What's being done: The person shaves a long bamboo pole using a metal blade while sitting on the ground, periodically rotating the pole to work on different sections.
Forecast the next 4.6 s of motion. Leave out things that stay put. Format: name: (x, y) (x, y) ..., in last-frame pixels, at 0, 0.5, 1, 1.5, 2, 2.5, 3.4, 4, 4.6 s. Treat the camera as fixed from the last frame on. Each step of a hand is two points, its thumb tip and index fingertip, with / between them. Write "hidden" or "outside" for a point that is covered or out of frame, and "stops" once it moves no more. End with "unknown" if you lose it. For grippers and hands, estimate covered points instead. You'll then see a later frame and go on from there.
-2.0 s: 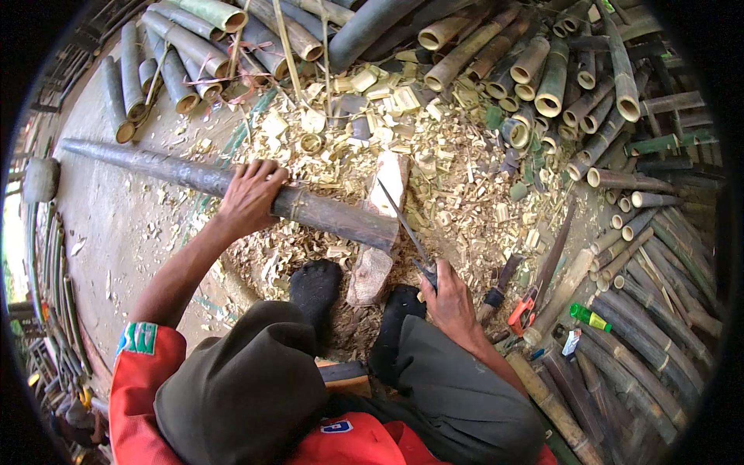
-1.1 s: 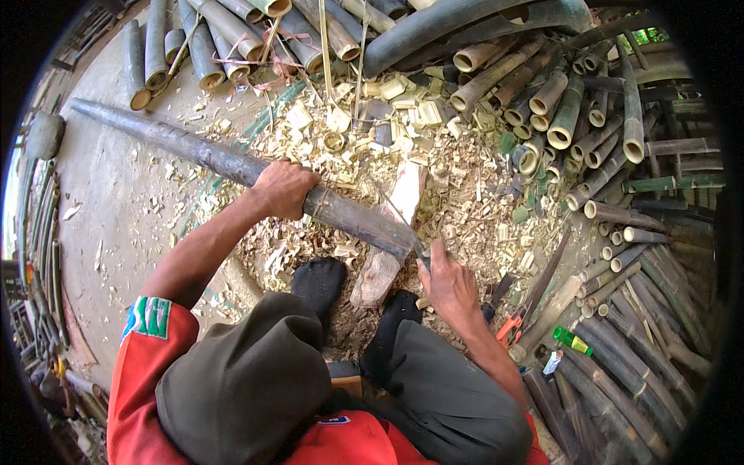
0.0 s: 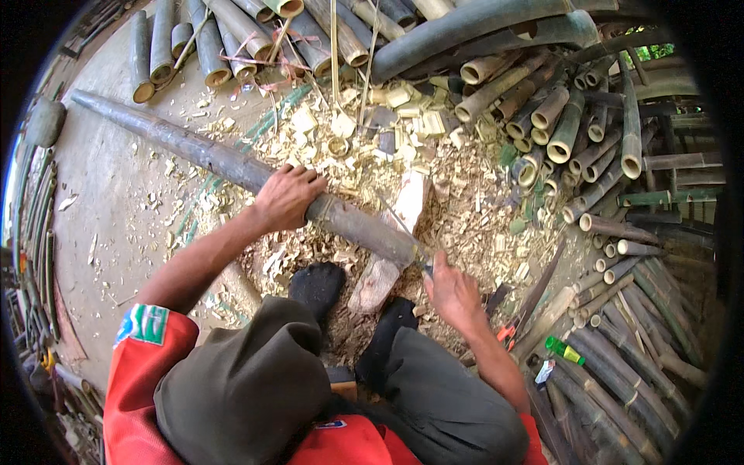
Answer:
black-handled machete: (407, 234) (414, 217) (430, 245) (416, 240) (423, 233) (415, 220) (423, 218) (419, 234) (430, 222)
right hand: (427, 278)/(441, 264) (431, 276)/(447, 261) (431, 276)/(448, 260) (435, 277)/(446, 262) (441, 274)/(456, 260) (435, 269)/(449, 251) (435, 268)/(449, 255) (443, 276)/(454, 264) (436, 274)/(451, 253)

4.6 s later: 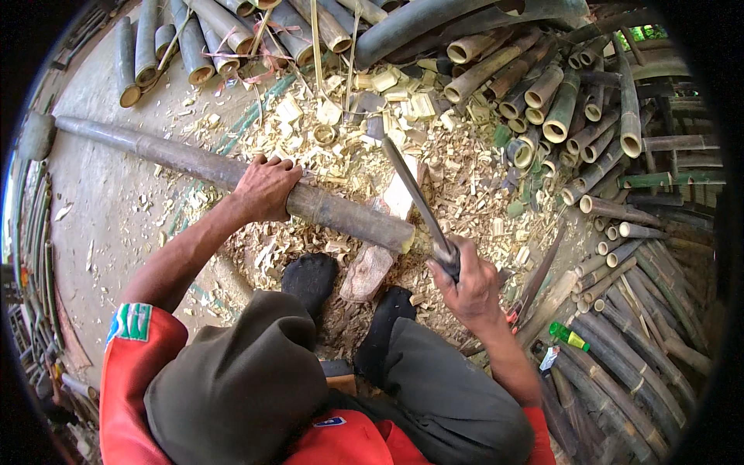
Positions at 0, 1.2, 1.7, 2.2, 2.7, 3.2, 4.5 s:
black-handled machete: (423, 207) (409, 224) (420, 226) (404, 216) (415, 201) (421, 223) (468, 223)
left hand: (281, 211)/(290, 180) (288, 189)/(294, 172) (290, 196)/(296, 169) (285, 201)/(289, 184) (285, 193)/(293, 176) (288, 189)/(296, 171) (296, 225)/(326, 175)
right hand: (431, 261)/(447, 239) (432, 266)/(444, 255) (442, 262)/(454, 249) (434, 269)/(449, 254) (434, 265)/(451, 246) (431, 269)/(447, 260) (453, 270)/(462, 265)

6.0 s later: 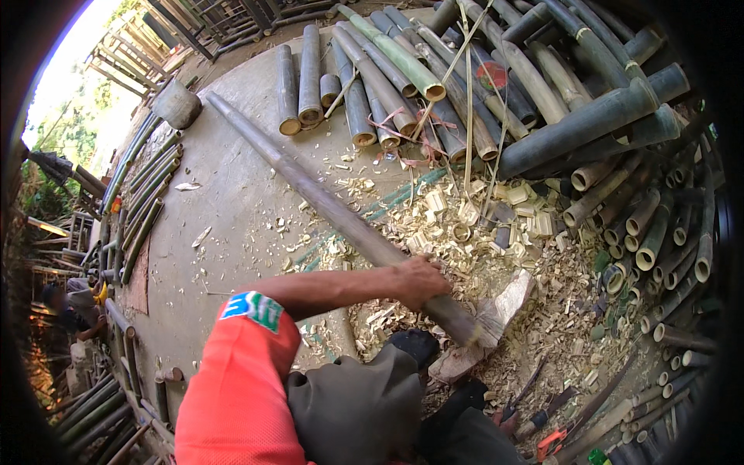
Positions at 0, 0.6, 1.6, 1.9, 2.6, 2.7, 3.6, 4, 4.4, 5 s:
dark gray bamboo pole: (320, 198) (255, 140) (287, 140) stops
brown bamboo pole: (688, 339) (688, 339) (688, 339) (688, 339) (688, 339) (688, 339) (683, 360) (658, 366) (626, 362) (586, 353)
left hand: (414, 306)/(435, 291) (327, 202)/(313, 171) (414, 357)/(417, 349) (420, 342)/(430, 328) (564, 328)/(572, 300) (558, 322)/(570, 294) (560, 324)/(573, 298) (627, 346)/(610, 337) (523, 371)/(545, 335) (348, 285)/(363, 256)
right hand: (498, 408)/(515, 410) (494, 408)/(514, 408) (506, 407)/(518, 409) (556, 401)/(559, 398) (645, 348)/(638, 355) (653, 331)/(646, 339) (654, 373)/(650, 362) (604, 363)/(592, 340) (585, 366)/(573, 358) (623, 353)/(616, 345)

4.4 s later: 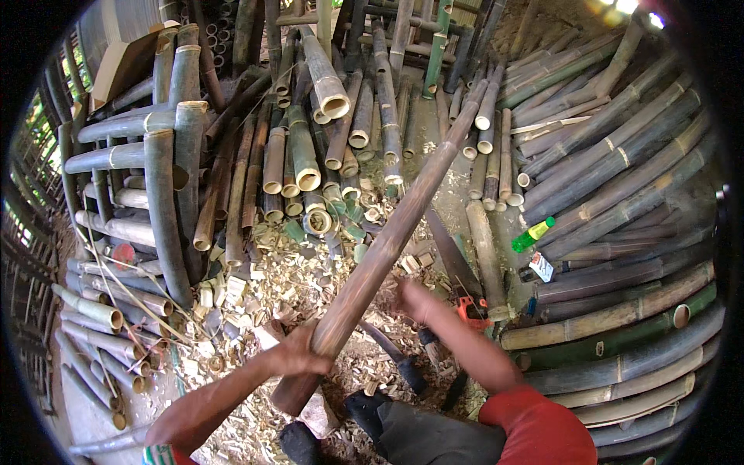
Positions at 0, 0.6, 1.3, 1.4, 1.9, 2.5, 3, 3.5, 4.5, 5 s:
brown bamboo pole: (389, 242) (371, 281) (322, 268) (321, 269) (218, 381) (204, 401) (230, 404) (200, 419) stops
black-handled machete: (393, 352) (393, 352) (393, 352) (393, 352) (393, 352) (393, 352) (400, 350) (406, 348) (300, 369) (299, 367)
left hand: (338, 371)/(331, 325) (243, 456)/(226, 433) (198, 374)/(208, 357) (193, 368)/(204, 352) (157, 388)/(165, 380) (152, 404)/(165, 407) (215, 403)/(190, 377) (235, 421)/(232, 404) (249, 415)/(244, 400) (247, 411)/(242, 397)
right hand: (392, 279)/(382, 288) (407, 222)/(401, 224) (248, 334)/(245, 324) (252, 340)/(247, 328) (521, 209)/(500, 199) (499, 222)/(492, 221) (402, 322)/(391, 321) (416, 369)/(424, 346) (336, 379)/(324, 355) (341, 373)/(338, 357)

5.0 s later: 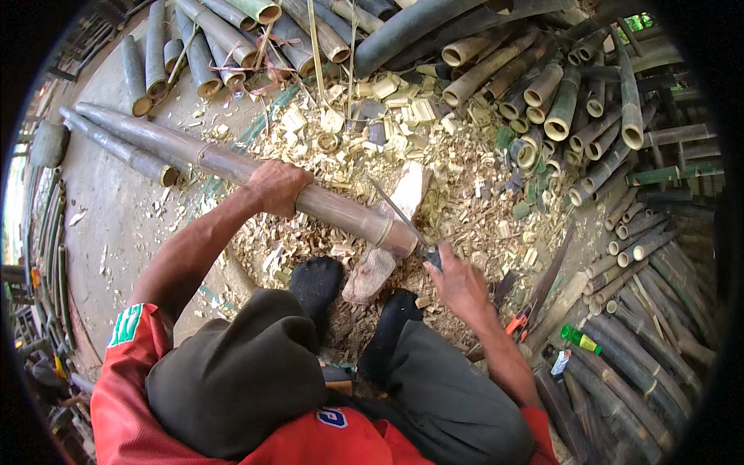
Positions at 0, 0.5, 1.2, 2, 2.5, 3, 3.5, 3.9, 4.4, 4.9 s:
black-handled machete: (409, 226) (413, 208) (401, 219) (405, 214) (415, 208) (408, 224) (402, 217) (403, 216) (413, 204) (416, 201)

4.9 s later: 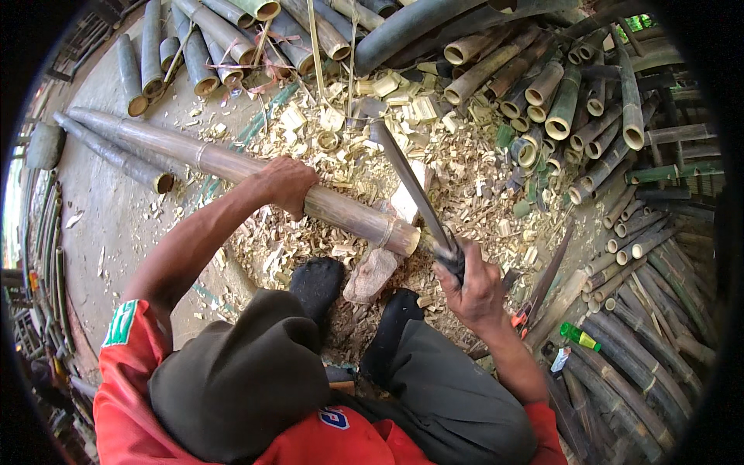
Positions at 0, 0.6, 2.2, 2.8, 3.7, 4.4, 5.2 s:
black-handled machete: (423, 205) (410, 220) (423, 196) (415, 224) (415, 226) (415, 227) (425, 218)
left hand: (290, 213)/(304, 192) (301, 202)/(308, 183) (294, 211)/(306, 190) (297, 209)/(305, 193) (301, 200)/(308, 183) (305, 197)/(311, 183) (299, 200)/(307, 182)

